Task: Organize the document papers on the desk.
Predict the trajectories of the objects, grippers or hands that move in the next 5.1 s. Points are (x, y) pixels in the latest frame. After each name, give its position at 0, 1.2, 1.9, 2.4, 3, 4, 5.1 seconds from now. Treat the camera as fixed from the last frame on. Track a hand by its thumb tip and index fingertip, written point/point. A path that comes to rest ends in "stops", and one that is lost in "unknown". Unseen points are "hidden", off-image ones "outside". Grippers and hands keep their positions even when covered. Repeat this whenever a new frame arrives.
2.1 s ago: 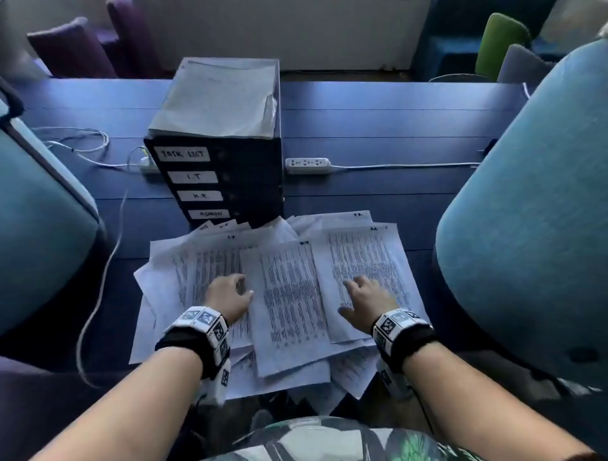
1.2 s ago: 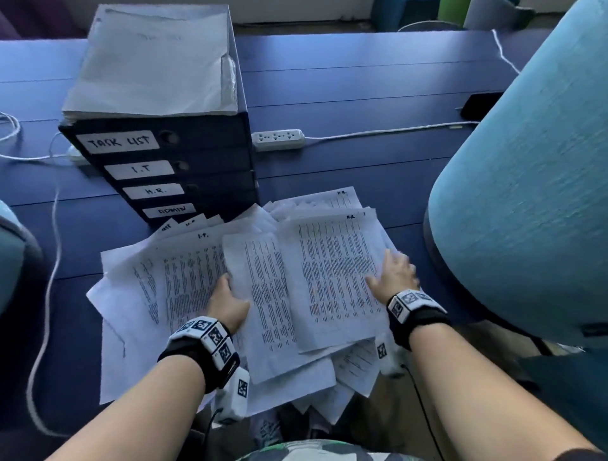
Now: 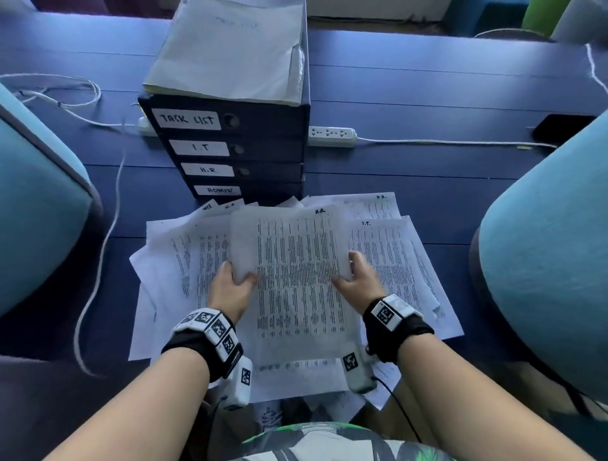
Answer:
stack of printed papers: (293, 283) (304, 283) (299, 290) (295, 291) (298, 285) (268, 283) (282, 293)
bunch of sheets marked I.T.: (391, 271) (385, 277) (376, 282) (368, 271) (364, 251) (311, 284) hidden
left hand: (256, 271)/(244, 267) (266, 279)/(252, 264) (254, 291)/(234, 276) (249, 292)/(233, 277) (251, 293)/(247, 279) (249, 269)/(240, 273) (243, 291)/(226, 275)
right hand: (332, 278)/(340, 261) (365, 270)/(373, 256) (395, 276)/(408, 255) (381, 265)/(401, 239) (396, 236)/(398, 239) (344, 267)/(347, 265) (354, 271)/(368, 259)

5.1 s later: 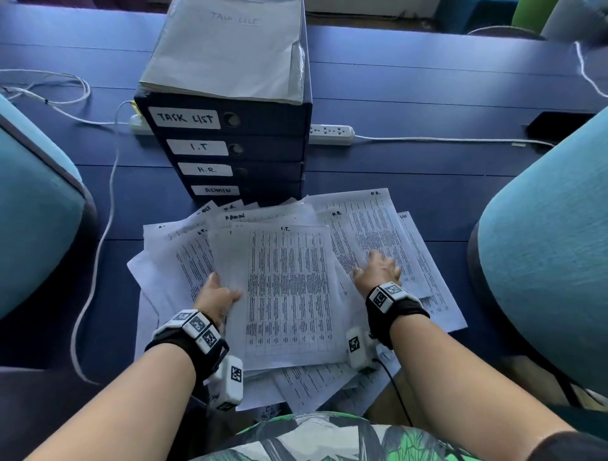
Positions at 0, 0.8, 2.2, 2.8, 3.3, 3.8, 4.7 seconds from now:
stack of printed papers: (282, 293) (284, 299) (286, 272) (283, 211) (278, 212) (266, 205) (229, 295)
bunch of sheets marked H.R.: (347, 261) (308, 211) (289, 255) hidden hidden hidden hidden
left hand: (243, 292)/(224, 276) (233, 283)/(234, 279) (225, 276)/(226, 277) (225, 241)/(220, 219) (231, 231)/(212, 198) (222, 234)/(206, 212) (177, 304)/(174, 290)
right hand: (354, 269)/(368, 257) (397, 174)/(387, 176) (346, 261)/(349, 265) (332, 215)/(339, 194) (329, 214)/(346, 186) (318, 218)/(319, 206) (284, 275)/(285, 269)

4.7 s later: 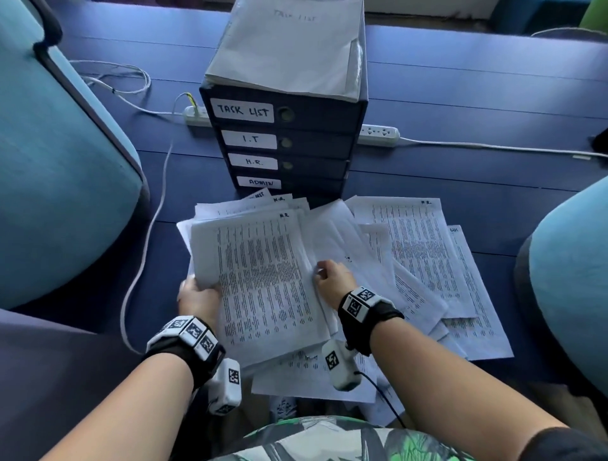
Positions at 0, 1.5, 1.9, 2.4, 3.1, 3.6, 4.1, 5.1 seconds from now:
stack of printed papers: (263, 285) (289, 278) (287, 285) (295, 284) (305, 315) (301, 307) (301, 283) (280, 313)
printed sheet marked I.T.: (328, 252) (359, 265) (350, 262) (356, 260) (297, 240) (298, 260) (301, 281) hidden
printed paper sheet: hidden hidden hidden (377, 239) (377, 239) (377, 239) (373, 255) (302, 262)
left hand: (215, 288)/(214, 274) (248, 274)/(240, 252) (249, 281)/(233, 248) (255, 280)/(241, 245) (235, 243)/(264, 264) (269, 282)/(265, 277) (261, 281)/(260, 273) (241, 242)/(271, 258)
right hand: (319, 271)/(319, 266) (392, 275)/(391, 259) (367, 271)/(377, 261) (361, 270)/(370, 263) (337, 277)/(323, 278) (344, 267)/(346, 274) (392, 266)/(399, 261) (303, 294)/(292, 287)

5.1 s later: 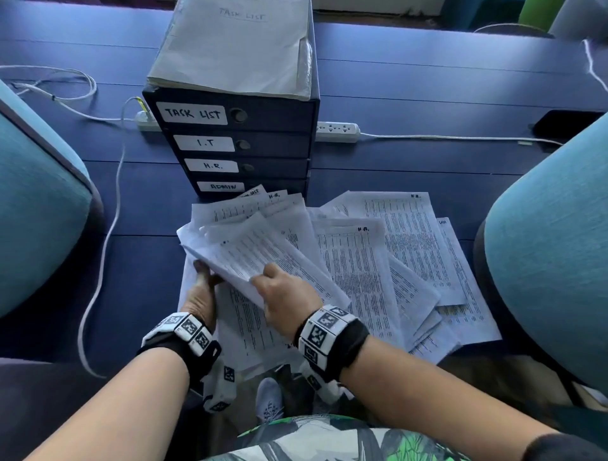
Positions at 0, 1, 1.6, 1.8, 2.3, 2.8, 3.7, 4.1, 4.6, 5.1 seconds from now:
stack of printed papers: (252, 318) (269, 276) (272, 296) (241, 300) (254, 288) (282, 274) (286, 281) (277, 286) (244, 268) (239, 278)
bunch of sheets marked H.R.: (356, 276) (351, 254) (309, 214) (306, 248) (297, 272) hidden hidden hidden hidden hidden
printed paper sheet: hidden hidden hidden hidden (386, 252) (386, 252) (336, 206) (302, 262) hidden hidden
bunch of sheets marked Task List: hidden hidden hidden hidden hidden hidden hidden hidden (332, 245) (319, 245)
left hand: (205, 251)/(239, 264) (227, 266)/(227, 269) (229, 277)/(228, 275) (214, 256)/(226, 269) (237, 288)/(229, 284) (243, 278)/(239, 262) (244, 293)/(240, 276) (234, 250)/(231, 264) (204, 285)/(200, 270) (199, 293)/(195, 277)
right hand: (273, 297)/(262, 291) (392, 238)/(387, 241) (370, 187)/(371, 183) (353, 234)/(354, 231) (346, 252)/(349, 244) (338, 252)/(339, 238) (413, 197)/(408, 196) (344, 260)/(348, 262) (346, 254)/(347, 240) (325, 260)/(336, 250)

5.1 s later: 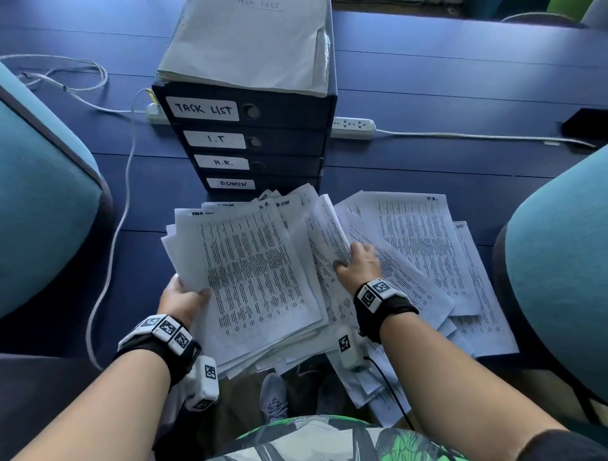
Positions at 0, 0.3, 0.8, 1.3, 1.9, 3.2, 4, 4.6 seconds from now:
stack of printed papers: (247, 278) (251, 275) (276, 272) (283, 278) (265, 282) (275, 275) (275, 275) (264, 312)
bunch of sheets marked Task List: (330, 247) (332, 245) (358, 226) (351, 176) (325, 271) hidden hidden hidden
bunch of printed sheets: hidden hidden hidden hidden hidden (351, 236) (356, 228) (296, 210)
left hand: (207, 292)/(203, 275) (209, 291)/(205, 273) (237, 286)/(235, 269) (243, 287)/(242, 268) (237, 274)/(235, 262) (236, 286)/(223, 266) (238, 288)/(225, 267) (231, 289)/(228, 268)
right hand: (335, 263)/(347, 252) (335, 261)/(343, 258) (390, 229)/(391, 242) (402, 181)/(410, 180) (361, 261)/(366, 266) (363, 243)/(373, 227) (384, 238)/(384, 240) (357, 216)/(368, 196)

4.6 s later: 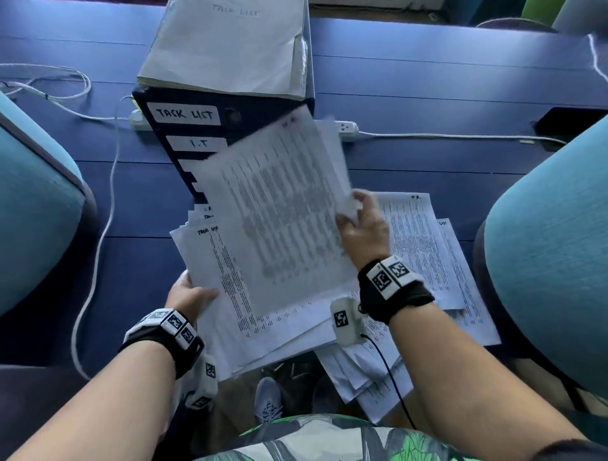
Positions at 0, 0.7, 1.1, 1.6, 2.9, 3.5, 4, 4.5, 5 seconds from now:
stack of printed papers: (252, 314) (242, 274) (257, 273) (277, 276) (259, 285) (269, 280) (285, 288) (288, 285) (278, 297)
bunch of printed sheets: (280, 211) (242, 261) hidden hidden hidden hidden hidden hidden hidden
bunch of sheets marked Admin: hidden (327, 253) (321, 248) (355, 181) (317, 259) hidden hidden hidden hidden
printed paper sheet: hidden hidden hidden hidden (399, 281) (399, 281) (384, 276) (394, 229) (357, 229)
left hand: (218, 291)/(215, 271) (192, 290)/(186, 268) (209, 291)/(204, 268) (234, 291)/(233, 270) (239, 288)/(229, 269) (238, 281)/(228, 265) (256, 283)/(247, 269) (254, 284)/(245, 271) (238, 242)/(229, 258)
right hand: (340, 214)/(350, 195) (336, 266)/(346, 244) (331, 263)/(332, 266) (419, 177)/(422, 185) (369, 276)/(365, 259) (339, 270)/(333, 242) (377, 283)/(396, 255) (428, 228)/(428, 232) (359, 231)/(365, 229)

